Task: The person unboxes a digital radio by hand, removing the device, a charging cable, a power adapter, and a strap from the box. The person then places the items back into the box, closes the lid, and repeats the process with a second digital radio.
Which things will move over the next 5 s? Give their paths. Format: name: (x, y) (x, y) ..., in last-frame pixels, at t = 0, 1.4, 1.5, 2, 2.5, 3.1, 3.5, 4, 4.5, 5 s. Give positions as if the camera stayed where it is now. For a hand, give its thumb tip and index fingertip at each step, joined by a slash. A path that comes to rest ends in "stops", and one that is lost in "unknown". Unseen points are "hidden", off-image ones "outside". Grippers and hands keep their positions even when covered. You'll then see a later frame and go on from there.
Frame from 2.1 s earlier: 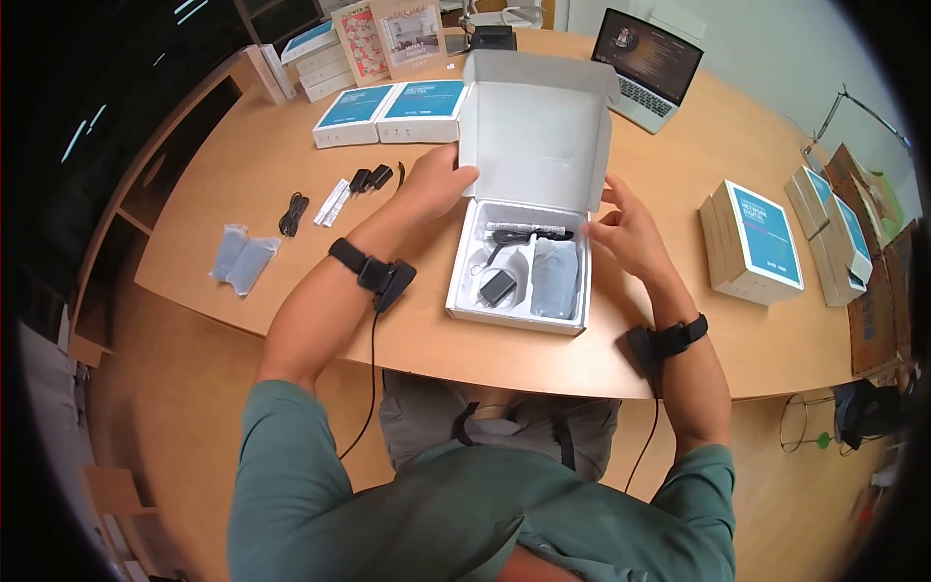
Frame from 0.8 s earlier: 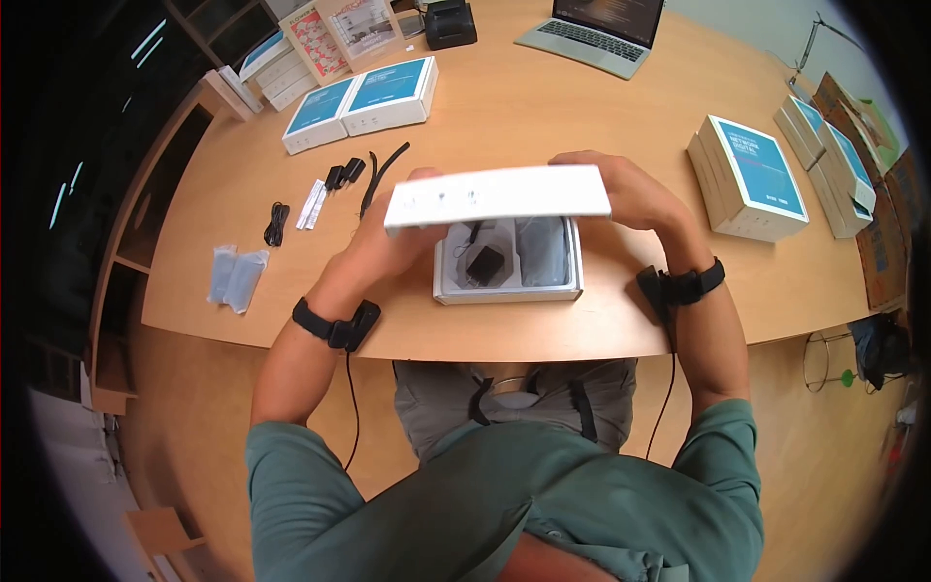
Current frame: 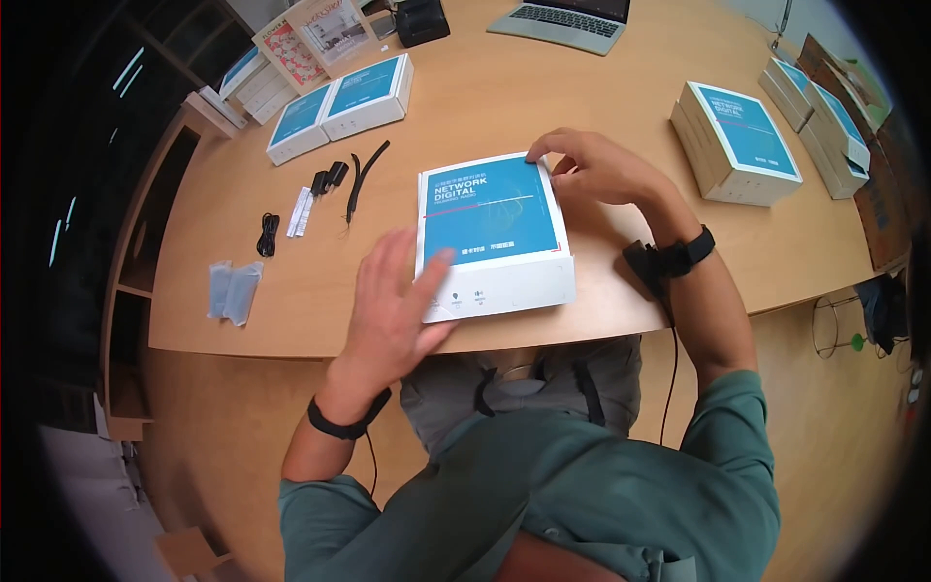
blue and white radio box: (492, 233) (492, 228) (490, 225) (483, 233) (483, 233) (480, 236) (499, 303) (483, 272) (539, 239) (490, 194)
left hand: (442, 316)/(442, 245) (530, 314)/(564, 284) (502, 325)/(532, 280) (418, 298)/(407, 256) (414, 297)/(412, 242) (416, 280)/(417, 233) (428, 347)/(426, 306) (394, 303)/(410, 247) (509, 265)/(553, 250) (385, 158)/(399, 127)
right hand: (548, 183)/(534, 160) (555, 190)/(533, 162) (553, 194)/(536, 163) (536, 212)/(527, 166) (539, 220)/(525, 162) (555, 264)/(524, 176) (581, 360)/(554, 289) (557, 316)/(548, 248) (556, 281)/(562, 192) (568, 252)/(565, 172)

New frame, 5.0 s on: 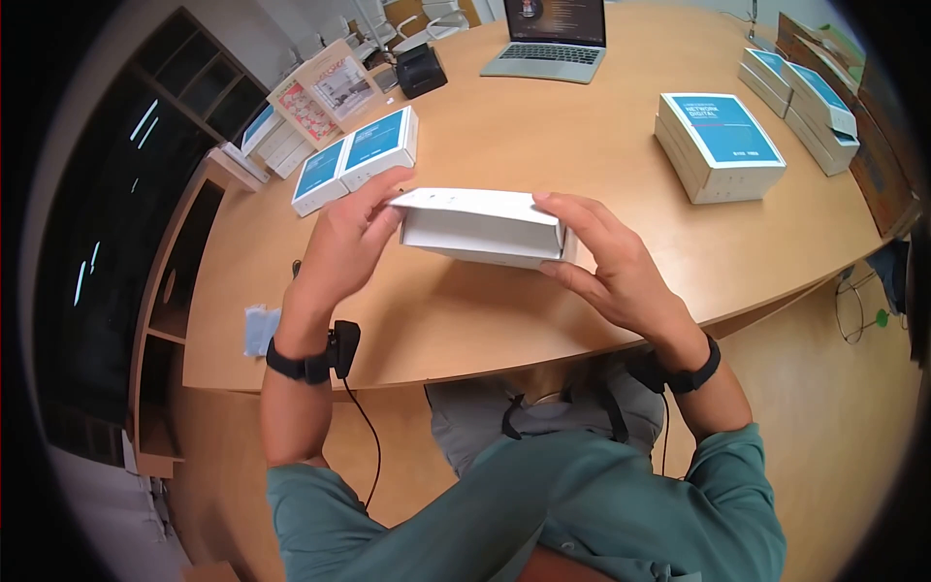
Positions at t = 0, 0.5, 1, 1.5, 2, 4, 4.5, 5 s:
blue and white radio box: (480, 227) (492, 217) (492, 222) (497, 257) (530, 229) (312, 170) stops
left hand: (393, 205)/(402, 178) (401, 165)/(406, 158) (407, 190)/(409, 174) (430, 288)/(426, 225) (472, 318)/(451, 262) (281, 191)/(275, 189) (466, 203)/(468, 182) (688, 155)/(679, 156)
right hand: (552, 268)/(534, 200) (554, 256)/(555, 169) (554, 249)/(548, 163) (566, 288)/(542, 239) (570, 273)/(583, 220) (542, 198)/(534, 193) (713, 109)/(716, 89) (767, 161)/(765, 161)

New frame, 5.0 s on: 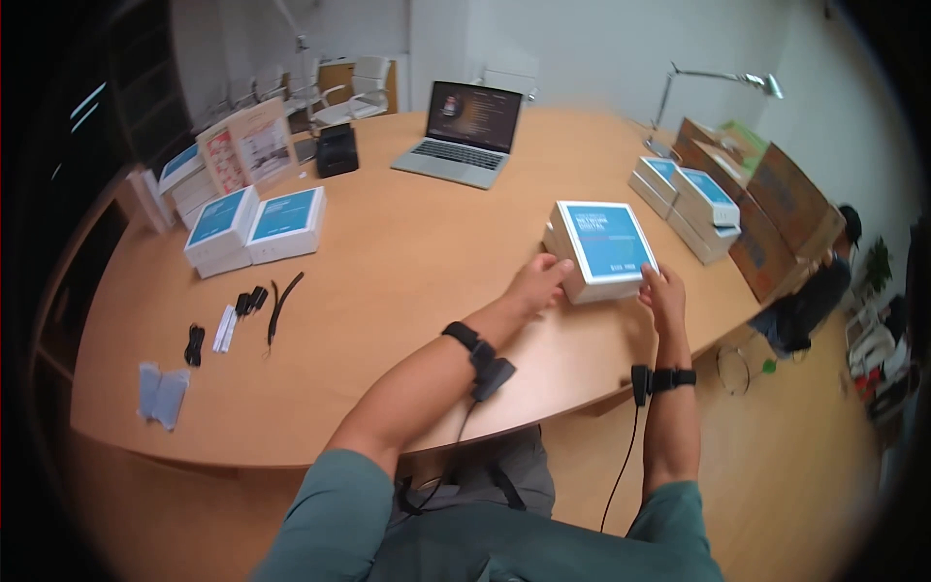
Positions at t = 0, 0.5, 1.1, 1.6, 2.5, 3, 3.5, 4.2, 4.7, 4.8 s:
blue and white radio box: (602, 249) (494, 282) (405, 327) (407, 345) (417, 344) (408, 349) (402, 353) stops
black wrist strap: (285, 297) (285, 297) (285, 297) (285, 297) (285, 297) (285, 297) (253, 276) (387, 328) stops
left hand: (572, 265)/(563, 264) (439, 304)/(437, 263) (352, 367)/(349, 355) (333, 201)/(327, 181) (335, 230)/(330, 235) (257, 311)/(257, 310) (260, 288)/(261, 293) (359, 324)/(363, 317) (213, 337)/(211, 340) (212, 336)/(209, 339)
right hand: (644, 264)/(642, 263) (544, 304)/(561, 268) (454, 339)/(456, 311) (463, 378)/(466, 343) (441, 339)/(432, 277) (433, 340)/(429, 274) stops

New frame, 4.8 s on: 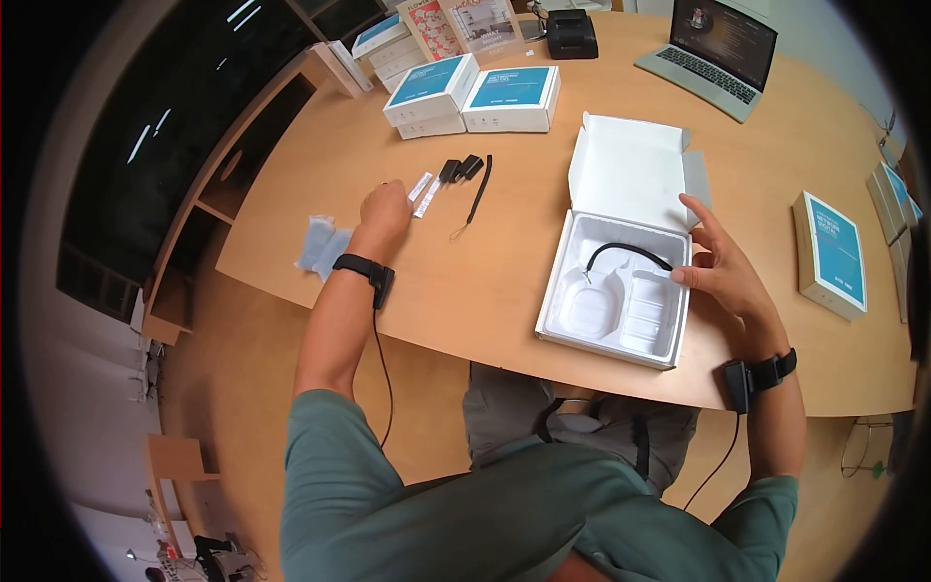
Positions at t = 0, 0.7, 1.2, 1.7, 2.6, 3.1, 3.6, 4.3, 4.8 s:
blue and white radio box: (618, 272) (642, 271) (619, 270) (622, 270) (626, 277) (618, 270) (637, 269) (609, 274) (608, 277)
slim white packet: (419, 186) (539, 215) (650, 252) stops
coiled black charging cable: (384, 204) (384, 204) (384, 204) (389, 198) (628, 250) (611, 250) stops
black power adapter: (470, 167) (470, 167) (470, 167) (470, 167) (470, 167) (470, 166) (505, 145) (590, 310) (590, 310)
left hand: (403, 199)/(398, 201) (590, 222)/(584, 216) (509, 175)/(508, 172) (392, 206)/(384, 207) (602, 242)/(608, 237) (463, 174)/(457, 154) (513, 171)/(508, 150) (503, 249)/(509, 228) (353, 263)/(339, 239)

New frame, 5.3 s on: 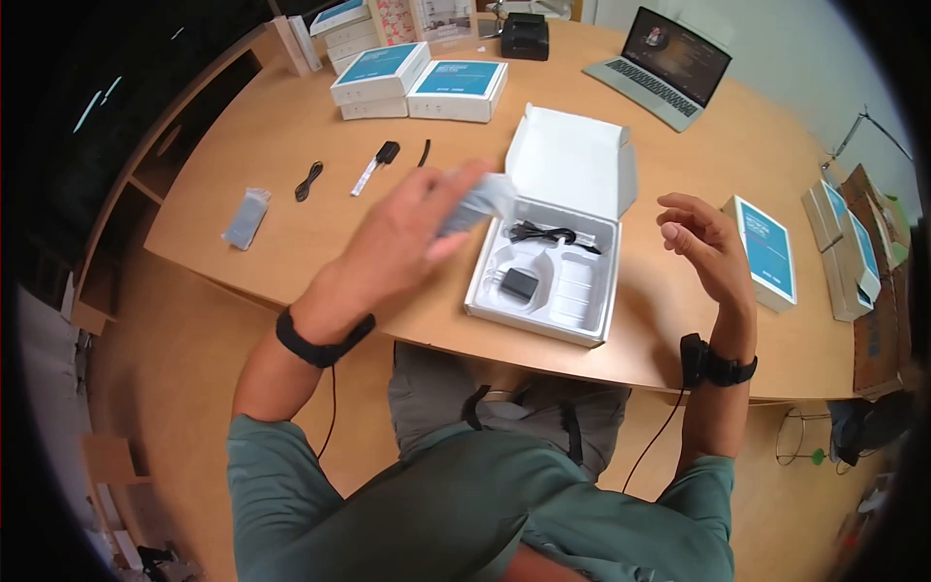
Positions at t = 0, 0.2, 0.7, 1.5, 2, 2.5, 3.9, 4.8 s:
blue and white radio box: (548, 255) (548, 255) (548, 255) (579, 257) (576, 257) (561, 257) (549, 257) (549, 269)
radio in plastic bag: (473, 204) (602, 231) (613, 242) (594, 281) (586, 295) (577, 292) stops
left hand: (453, 230)/(470, 153) (567, 265)/(612, 178) (625, 270)/(639, 197) (610, 278)/(580, 242) (608, 278)/(581, 259) (570, 170)/(562, 152) (502, 194)/(503, 188) (509, 220)/(516, 196)
right hand: (659, 234)/(655, 204) (635, 250)/(638, 200) (636, 249)/(637, 230) (588, 347)/(617, 306) (585, 350)/(606, 319) (581, 347)/(600, 314) (618, 328)/(632, 297) (621, 279)/(634, 230)

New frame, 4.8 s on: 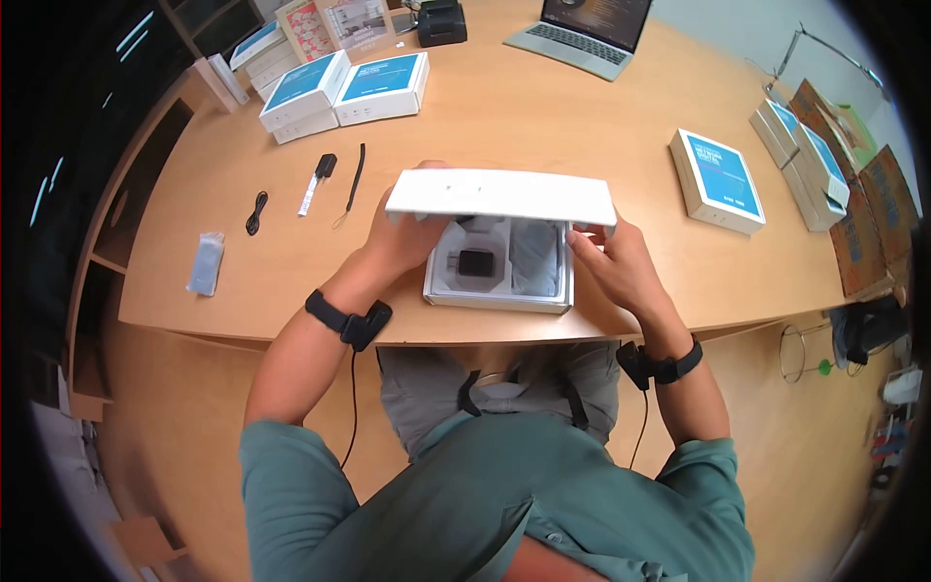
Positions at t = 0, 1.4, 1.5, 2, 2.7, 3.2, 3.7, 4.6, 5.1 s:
blue and white radio box: (500, 240) (517, 255) (518, 253) (515, 249) (492, 248) (486, 244) (497, 296) (513, 240) (508, 233)
left hand: (452, 202)/(453, 177) (412, 322)/(422, 264) (415, 325)/(425, 267) (440, 335)/(437, 274) (436, 327)/(419, 261) (438, 324)/(428, 254) (450, 357)/(441, 325) (441, 262)/(446, 185) (418, 260)/(424, 207)
right hand: (575, 234)/(578, 183) (569, 348)/(574, 291) (569, 347)/(574, 293) (573, 333)/(572, 289) (558, 332)/(561, 268) (556, 328)/(559, 268) (557, 376)/(560, 328) (573, 268)/(597, 188) (574, 263)/(588, 205)

